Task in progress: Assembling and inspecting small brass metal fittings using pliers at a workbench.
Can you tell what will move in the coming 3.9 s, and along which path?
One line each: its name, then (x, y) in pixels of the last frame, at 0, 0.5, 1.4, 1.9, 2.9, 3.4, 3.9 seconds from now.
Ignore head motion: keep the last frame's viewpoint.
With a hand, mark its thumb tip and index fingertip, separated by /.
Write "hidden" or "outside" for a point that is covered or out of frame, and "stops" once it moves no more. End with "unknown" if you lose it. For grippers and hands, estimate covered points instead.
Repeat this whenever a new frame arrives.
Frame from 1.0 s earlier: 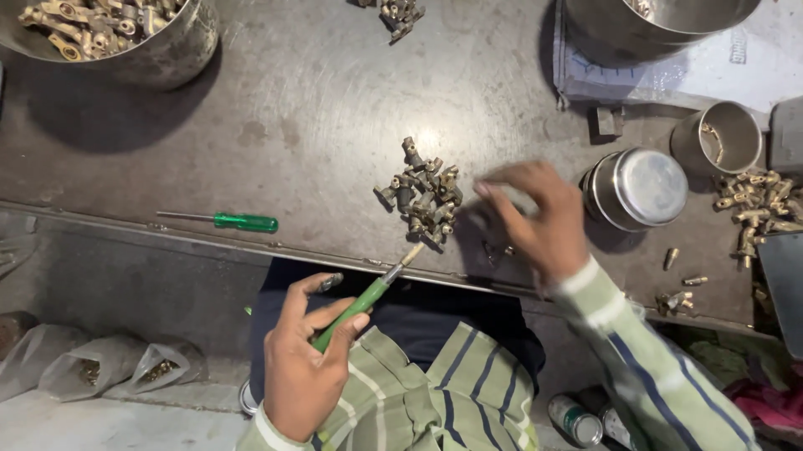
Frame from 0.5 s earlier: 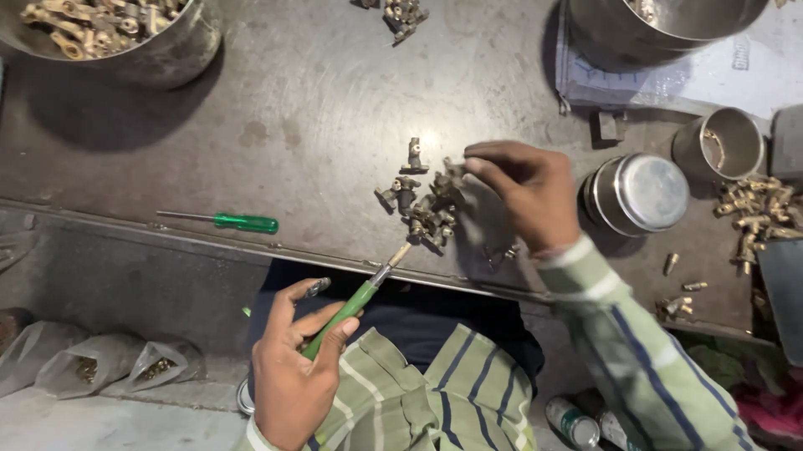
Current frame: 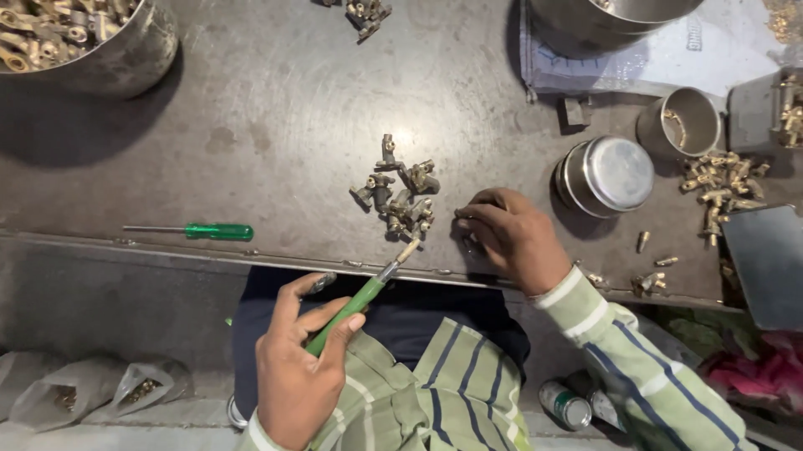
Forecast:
green-handled tool with brass tip: (361, 298) (421, 290) (391, 317) (396, 318) (522, 361) (523, 361) (470, 299)
small brass valve fitting: (463, 222) (470, 256) (446, 287) (455, 287) (545, 332) (545, 329) (512, 289)
left hand: (355, 317)/(324, 282) (410, 308)/(395, 266) (375, 333)/(363, 296) (383, 331)/(367, 297) (406, 324)/(430, 255) (383, 334)/(438, 263) (463, 348)/(414, 260)
right hand: (478, 221)/(474, 203) (487, 248)/(480, 231) (470, 284)/(459, 271) (475, 287)/(461, 266) (494, 321)/(471, 281) (498, 316)/(470, 283) (470, 266)/(453, 248)

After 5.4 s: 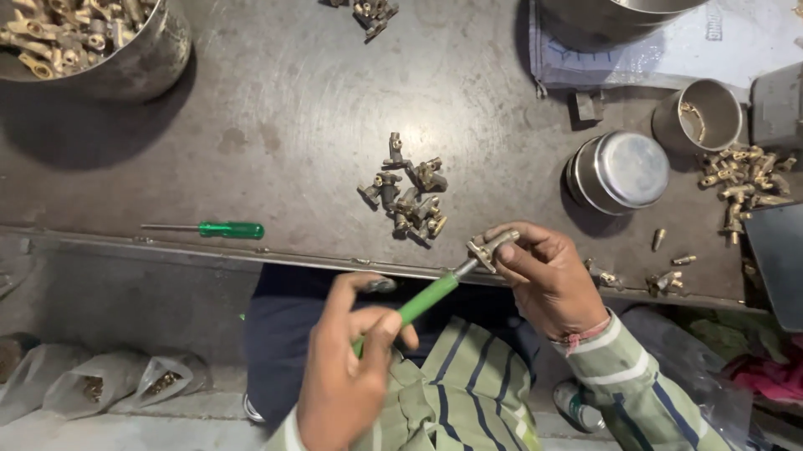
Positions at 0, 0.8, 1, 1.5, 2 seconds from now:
green-handled tool with brass tip: (424, 301) (436, 296) (433, 296) (443, 306) (435, 299)
small brass valve fitting: (492, 248) (536, 217) (505, 241) (520, 247) (531, 229)
left hand: (394, 314)/(388, 286) (417, 314)/(405, 274) (418, 310)/(404, 267) (404, 316)/(399, 275) (414, 316)/(395, 270)
right hand: (503, 248)/(489, 238) (547, 222)/(530, 207) (521, 239)/(498, 218) (541, 242)/(523, 225) (550, 236)/(531, 222)

